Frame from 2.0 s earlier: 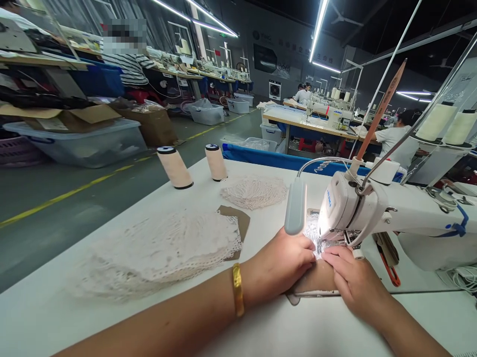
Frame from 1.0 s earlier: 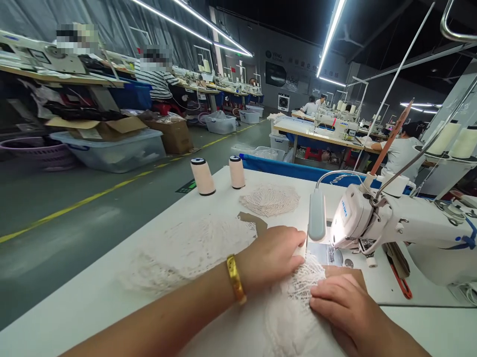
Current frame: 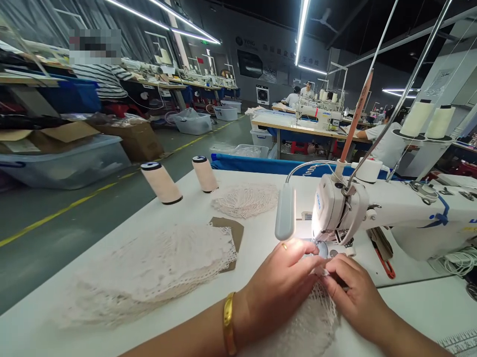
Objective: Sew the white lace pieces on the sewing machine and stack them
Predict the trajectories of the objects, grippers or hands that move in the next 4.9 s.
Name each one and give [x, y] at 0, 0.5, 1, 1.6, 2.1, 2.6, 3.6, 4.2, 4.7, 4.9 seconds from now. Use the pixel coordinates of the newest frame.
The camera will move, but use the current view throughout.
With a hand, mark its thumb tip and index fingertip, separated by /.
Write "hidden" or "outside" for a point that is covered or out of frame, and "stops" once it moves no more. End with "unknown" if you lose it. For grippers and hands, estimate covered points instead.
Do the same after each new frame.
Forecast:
white lace piece: [313, 315] [318, 314] [316, 314] [316, 314] [322, 322] [331, 323] [332, 305] [330, 295] [330, 288] [325, 278]
left hand: [312, 266]/[323, 268] [311, 272]/[324, 263] [308, 271]/[322, 267] [312, 265]/[318, 272] [318, 271]/[324, 282] [313, 279]/[311, 291] [316, 277]/[312, 288] [314, 273]/[313, 277] [313, 269]/[315, 274] [308, 265]/[319, 270]
right hand: [327, 275]/[327, 286] [328, 274]/[327, 284] [327, 274]/[325, 285] [326, 277]/[323, 283] [336, 285]/[331, 289] [329, 280]/[331, 281] [334, 270]/[322, 276] [331, 265]/[316, 265] [332, 264]/[318, 261] [323, 287]/[322, 280]

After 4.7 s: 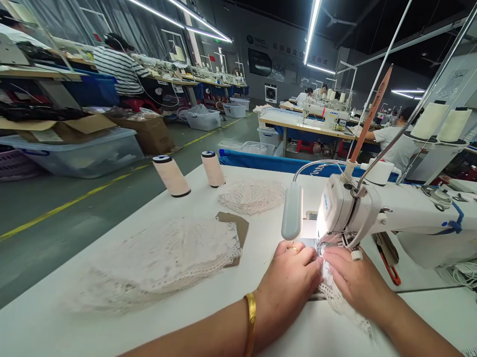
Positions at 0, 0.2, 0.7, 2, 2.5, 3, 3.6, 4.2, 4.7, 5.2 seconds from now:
white lace piece: [332, 291] [328, 280] [327, 254] [325, 255] [319, 246] [314, 241] [312, 257] [316, 258] [316, 254] [309, 254]
left hand: [316, 270]/[317, 275] [311, 266]/[322, 271] [314, 266]/[317, 274] [312, 270]/[314, 277] [311, 251]/[312, 260] [308, 266]/[298, 277] [312, 265]/[297, 272] [316, 273]/[312, 283] [315, 272]/[312, 280] [313, 281]/[314, 295]
right hand: [335, 266]/[321, 262] [325, 289]/[325, 282] [333, 266]/[331, 277] [330, 273]/[322, 274] [331, 266]/[320, 253] [334, 271]/[320, 261] [334, 269]/[318, 265] [338, 272]/[329, 280] [337, 270]/[325, 274] [336, 278]/[323, 282]

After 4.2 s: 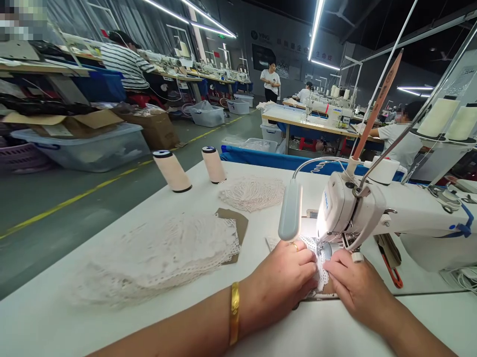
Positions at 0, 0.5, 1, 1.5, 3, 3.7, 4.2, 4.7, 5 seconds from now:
white lace piece: [316, 258] [316, 254] [309, 253] [311, 245] hidden [252, 193] stops
white lace piece: [170, 254] [170, 254] [170, 254] [170, 254] [170, 254] [170, 254] [191, 264] outside outside
left hand: [316, 274]/[311, 283] [314, 272]/[312, 280] [312, 281]/[313, 296] [313, 268]/[314, 279] unknown
right hand: [338, 272]/[328, 281] [337, 270]/[324, 274] [336, 279]/[323, 283] [336, 269]/[322, 266] [333, 264]/[322, 256] [333, 266]/[323, 258] [333, 267]/[323, 259] [322, 301]/[313, 268] [315, 321]/[308, 337]

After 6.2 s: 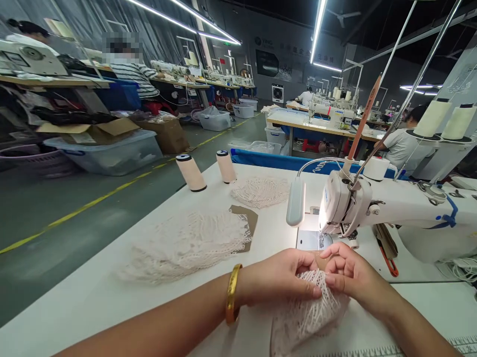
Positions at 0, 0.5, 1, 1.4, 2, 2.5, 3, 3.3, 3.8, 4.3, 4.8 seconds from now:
white lace piece: [312, 307] [315, 312] [318, 309] [318, 309] [318, 312] [319, 310] [318, 319] [321, 321] [322, 302] [323, 294] [323, 287]
left hand: [333, 296]/[325, 292] [319, 272]/[309, 283] [320, 274]/[318, 291] [320, 274]/[333, 283] [321, 276]/[314, 277] [323, 270]/[321, 280] [331, 293]/[328, 298] [325, 286]/[333, 293] [318, 268]/[318, 279] [317, 263]/[315, 272] [316, 261]/[318, 267]
right hand: [323, 282]/[321, 261] [320, 281]/[327, 282] [318, 277]/[321, 272] [320, 272]/[325, 274] [322, 271]/[324, 280] [322, 268]/[327, 278] [322, 288]/[333, 296] [324, 279]/[333, 289] [328, 257]/[328, 261] [332, 258]/[320, 258] [335, 255]/[325, 256]

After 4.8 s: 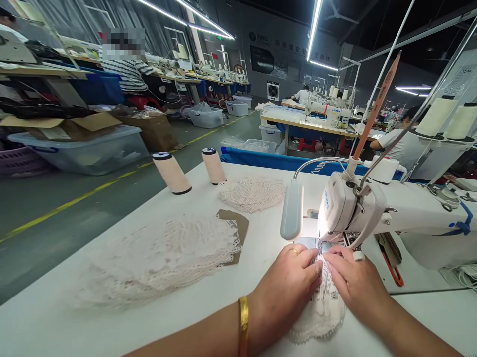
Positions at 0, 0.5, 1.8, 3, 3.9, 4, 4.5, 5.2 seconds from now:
white lace piece: [323, 300] [323, 297] [325, 259] [324, 267] [326, 254] [325, 253] [320, 255] [319, 248]
left hand: [316, 272]/[318, 279] [315, 267]/[320, 275] [320, 275]/[319, 280] [322, 293]/[321, 312] [320, 270]/[320, 281] [323, 264]/[319, 279] [315, 287]/[318, 305] [310, 274]/[318, 283]
right hand: [336, 264]/[324, 265] [336, 262]/[323, 259] [339, 258]/[334, 267] [331, 297]/[337, 316] [327, 282]/[327, 269] [327, 277]/[325, 263] [336, 290]/[327, 302] [342, 276]/[327, 283]

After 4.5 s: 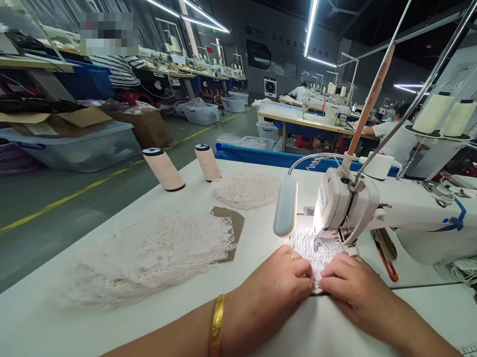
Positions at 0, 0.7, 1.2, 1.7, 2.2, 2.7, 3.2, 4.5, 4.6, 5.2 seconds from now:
white lace piece: [316, 252] [315, 245] [312, 237] [311, 231] [308, 283] [320, 283] [322, 267] [310, 233] stops
left hand: [310, 284]/[313, 301] [306, 271]/[314, 279] [308, 259]/[312, 270] [308, 252]/[312, 261] [309, 261]/[299, 274] [310, 275]/[309, 284] [311, 265]/[308, 275] [308, 256]/[310, 265] [309, 252]/[311, 261] [305, 254]/[298, 257]
right hand: [331, 286]/[322, 298] [337, 272]/[323, 279] [338, 266]/[322, 270] [334, 260]/[319, 248] [330, 279]/[310, 276] [344, 275]/[334, 285] [346, 264]/[330, 260] [339, 267]/[319, 257] [339, 264]/[319, 251] [336, 264]/[318, 261]

